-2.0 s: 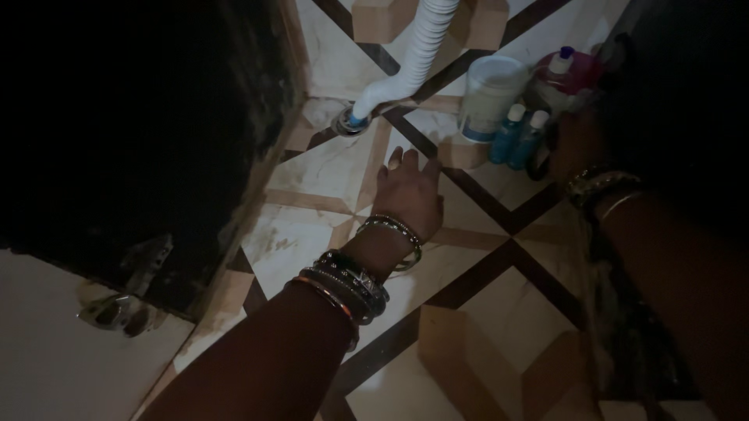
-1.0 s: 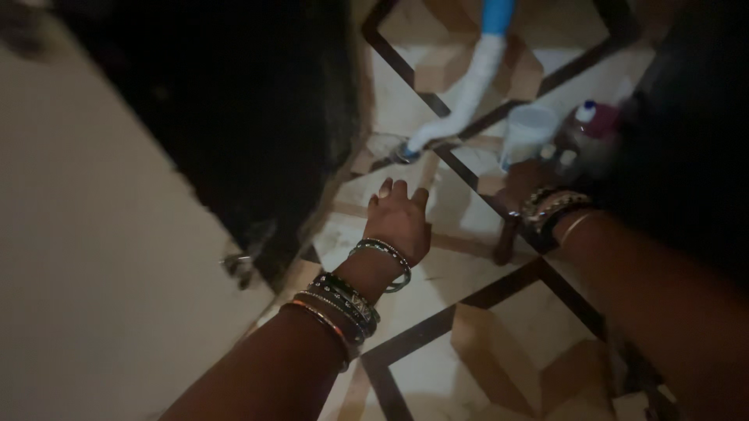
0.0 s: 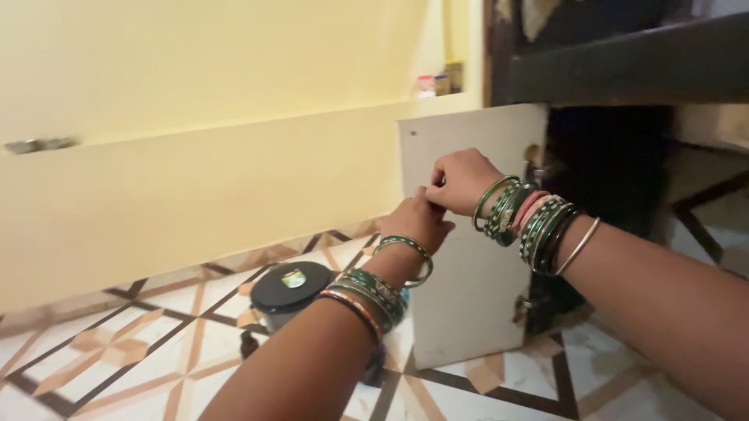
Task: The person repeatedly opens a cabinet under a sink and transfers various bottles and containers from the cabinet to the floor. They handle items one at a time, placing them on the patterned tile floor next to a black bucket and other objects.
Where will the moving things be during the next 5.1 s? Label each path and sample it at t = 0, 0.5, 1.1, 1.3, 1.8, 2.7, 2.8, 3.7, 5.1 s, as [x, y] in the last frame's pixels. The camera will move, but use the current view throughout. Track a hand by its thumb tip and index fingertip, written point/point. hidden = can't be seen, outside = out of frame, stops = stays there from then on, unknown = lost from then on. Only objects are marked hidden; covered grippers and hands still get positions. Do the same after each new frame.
brown bottle with black cap: [435, 208] [280, 217] [189, 289] [191, 307] [207, 342] [212, 354] [216, 351] [216, 351] hidden
left hand: [452, 226]/[438, 204] [288, 231]/[276, 222] [197, 294]/[182, 285] [198, 309]/[187, 307] [211, 341]/[201, 341] [223, 352]/[193, 347] [225, 345]/[187, 340] [361, 232]/[351, 215] [687, 253]/[670, 221]
right hand: [431, 192]/[438, 189] [295, 258]/[293, 219] [261, 327]/[251, 299] [273, 333]/[264, 310] [299, 337]/[294, 322] [314, 337]/[309, 323] [319, 334]/[315, 320] [455, 266]/[451, 245] outside

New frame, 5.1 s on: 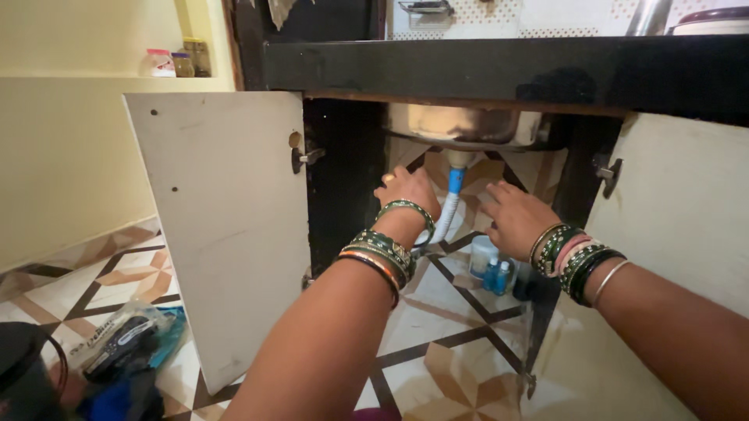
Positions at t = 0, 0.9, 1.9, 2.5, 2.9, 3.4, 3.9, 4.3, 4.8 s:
clear spray bottle with black trigger: [524, 276] [524, 276] [524, 276] [524, 276] [522, 280] [514, 293] [499, 293] [445, 295] [354, 217]
left hand: [432, 203]/[417, 180] [424, 286]/[420, 263] [460, 278]/[460, 262] [455, 283]/[458, 268] [451, 282]/[455, 269] [449, 283]/[450, 268] [441, 282]/[441, 266] [419, 287]/[414, 268] [367, 229]/[336, 217]
right hand: [494, 230]/[482, 206] [470, 297]/[470, 284] [511, 271]/[517, 265] [527, 276]/[536, 260] [524, 272]/[536, 263] [523, 276]/[536, 274] [497, 269]/[507, 277] [451, 255]/[455, 273] [355, 182]/[359, 194]

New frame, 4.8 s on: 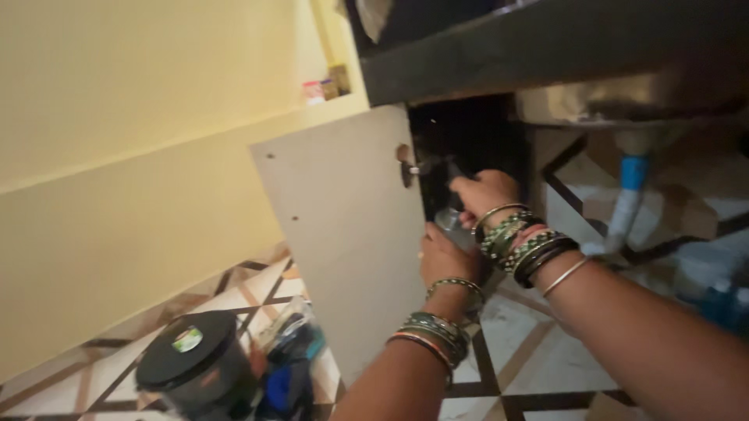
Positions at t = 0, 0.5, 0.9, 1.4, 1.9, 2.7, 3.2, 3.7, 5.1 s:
clear spray bottle with black trigger: [455, 228] [291, 212] [179, 240] [57, 336] outside outside outside outside hidden
left hand: [475, 243]/[436, 228] [322, 218]/[276, 219] [204, 242]/[159, 248] [87, 332]/[36, 348] outside outside outside outside [496, 219]/[487, 193]
right hand: [455, 184]/[461, 199] [301, 198]/[321, 180] [236, 284]/[245, 253] [174, 363]/[177, 335] [193, 384]/[195, 362] [220, 390]/[220, 370] [223, 389]/[223, 370] [244, 362]/[243, 341] [560, 238]/[574, 205]

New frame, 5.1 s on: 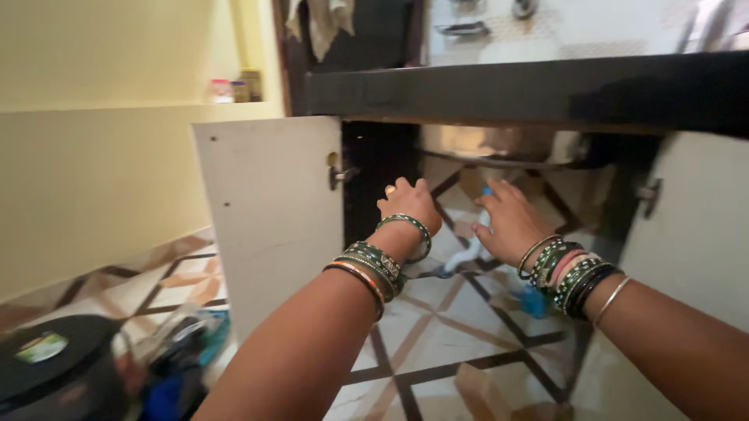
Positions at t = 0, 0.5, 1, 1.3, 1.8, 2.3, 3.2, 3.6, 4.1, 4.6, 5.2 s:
clear dish soap bottle with white and blue cap: hidden [527, 275] [527, 275] [527, 275] [527, 275] [527, 275] [530, 292] [532, 300] [516, 289] [428, 250] [333, 229]
left hand: [430, 212]/[421, 192] [499, 211]/[481, 184] [474, 232]/[466, 207] [459, 253]/[456, 231] [460, 284]/[458, 263] [479, 285]/[482, 270] [474, 295]/[481, 280] [471, 295]/[478, 282] [467, 295]/[472, 280] [426, 275]/[415, 237] [346, 230]/[317, 198]
right hand: [476, 227]/[485, 204] [558, 226]/[565, 200] [528, 240]/[542, 223] [517, 257]/[528, 242] [511, 293]/[524, 279] [519, 297]/[526, 276] [534, 294]/[531, 283] [539, 296]/[542, 287] [518, 268]/[526, 262] [427, 229]/[428, 213] [339, 189]/[335, 165]

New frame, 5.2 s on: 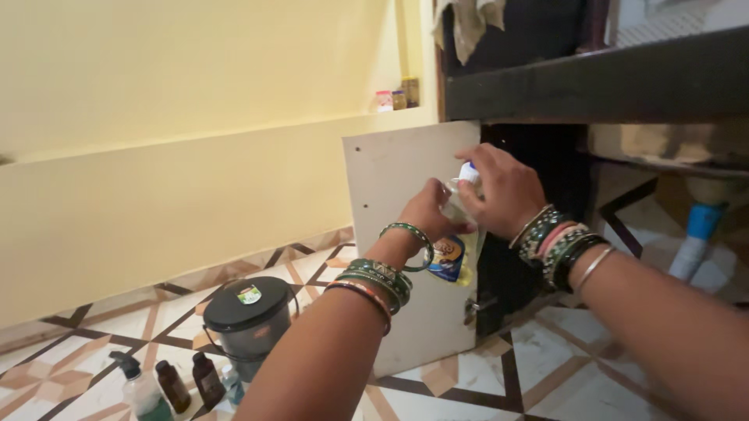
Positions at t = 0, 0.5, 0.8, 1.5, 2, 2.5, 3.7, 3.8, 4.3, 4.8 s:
clear dish soap bottle with white and blue cap: [454, 232] [358, 201] [274, 231] [146, 303] [150, 317] [169, 331] [189, 343] stops
left hand: [471, 234]/[444, 195] [377, 200]/[343, 174] [292, 226]/[259, 204] [162, 302]/[132, 288] [161, 313]/[133, 309] [176, 331]/[153, 326] [187, 355]/[167, 358] [188, 355]/[168, 358] [180, 339]/[161, 340] [230, 276]/[211, 269]
right hand: [463, 184]/[462, 156] [395, 219]/[388, 176] [333, 258]/[327, 224] [249, 333]/[235, 312] [271, 333]/[266, 312] [293, 340]/[291, 321] [301, 353]/[298, 335] [302, 353]/[300, 335] [310, 343]/[309, 325] [354, 314]/[352, 293]

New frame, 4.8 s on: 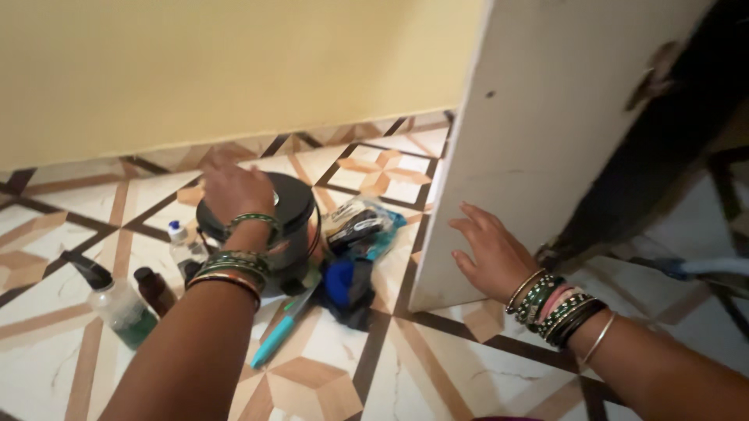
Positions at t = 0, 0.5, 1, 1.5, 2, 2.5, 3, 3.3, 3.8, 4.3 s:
small blue bottle with white cap: hidden hidden outside outside outside outside outside outside outside [696, 357]
left hand: [253, 169]/[223, 154] [536, 149]/[516, 128] outside outside [736, 303]/[733, 283] [704, 316]/[704, 298] [683, 328]/[685, 317] [673, 329]/[681, 321] [684, 345]/[693, 335] [667, 332]/[674, 318]
right hand: [455, 254]/[453, 223] [727, 254]/[727, 200] outside outside outside outside [721, 404]/[742, 399] [725, 408]/[746, 406] [737, 413]/outside [680, 367]/[685, 371]

